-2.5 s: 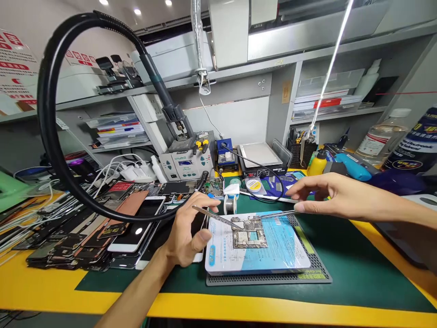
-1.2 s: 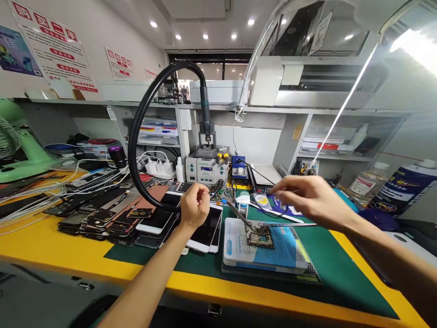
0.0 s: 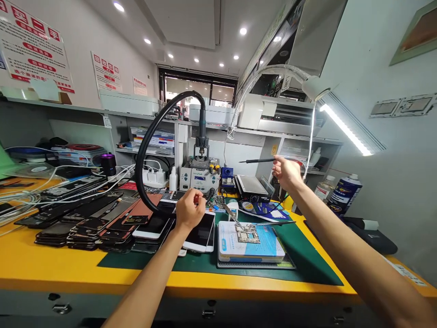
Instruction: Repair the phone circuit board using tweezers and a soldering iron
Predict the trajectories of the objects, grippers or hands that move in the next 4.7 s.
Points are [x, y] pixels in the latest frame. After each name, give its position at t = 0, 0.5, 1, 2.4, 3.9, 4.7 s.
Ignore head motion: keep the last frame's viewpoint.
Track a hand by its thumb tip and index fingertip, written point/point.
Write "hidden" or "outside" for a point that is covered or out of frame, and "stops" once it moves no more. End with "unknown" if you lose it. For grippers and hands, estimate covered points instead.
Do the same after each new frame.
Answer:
dark grey soldering iron: [265, 160] [267, 184] [276, 178] [267, 195] [270, 194] [274, 198]
left hand: [205, 193]/[201, 193] [206, 194]/[202, 194] [207, 195]/[203, 195] [211, 198]/[204, 202] stops
right hand: [271, 155]/[269, 157] [278, 171]/[276, 173] [286, 172]/[282, 174] [272, 186]/[270, 192] [271, 187]/[270, 195] [262, 203]/[264, 205]

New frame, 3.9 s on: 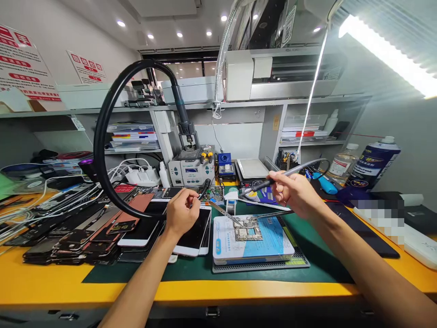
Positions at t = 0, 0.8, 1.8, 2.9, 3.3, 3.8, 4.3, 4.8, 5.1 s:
dark grey soldering iron: [270, 180] [277, 186] [285, 178] [278, 190] stops
metal tweezers: [226, 213] [226, 213] [226, 213] [225, 205] stops
left hand: [203, 192]/[197, 199] [204, 193]/[198, 199] [224, 185]/[219, 190] [221, 196]/[233, 181] [229, 202]/[240, 186] [232, 203]/[240, 190] [234, 203]/[241, 191] stops
right hand: [270, 173]/[272, 181] [260, 193]/[265, 195] [267, 189]/[270, 195] [262, 196]/[267, 203] stops

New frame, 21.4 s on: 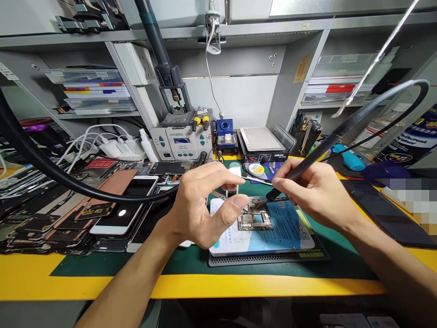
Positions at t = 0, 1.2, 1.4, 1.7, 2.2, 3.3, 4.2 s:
metal tweezers: [225, 198] [224, 198] [225, 199] [225, 198] [223, 196] [230, 200] [234, 205]
left hand: [247, 199]/[246, 187] [248, 199]/[251, 188] [248, 199]/[249, 188] [246, 195]/[248, 187] [241, 188]/[245, 186] [231, 182]/[238, 184] [222, 176]/[231, 181]

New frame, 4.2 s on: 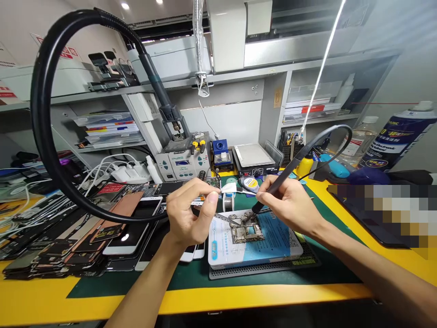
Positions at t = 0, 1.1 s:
metal tweezers: [224, 218] [214, 218]
left hand: [213, 194]/[221, 198] [202, 192]/[213, 199]

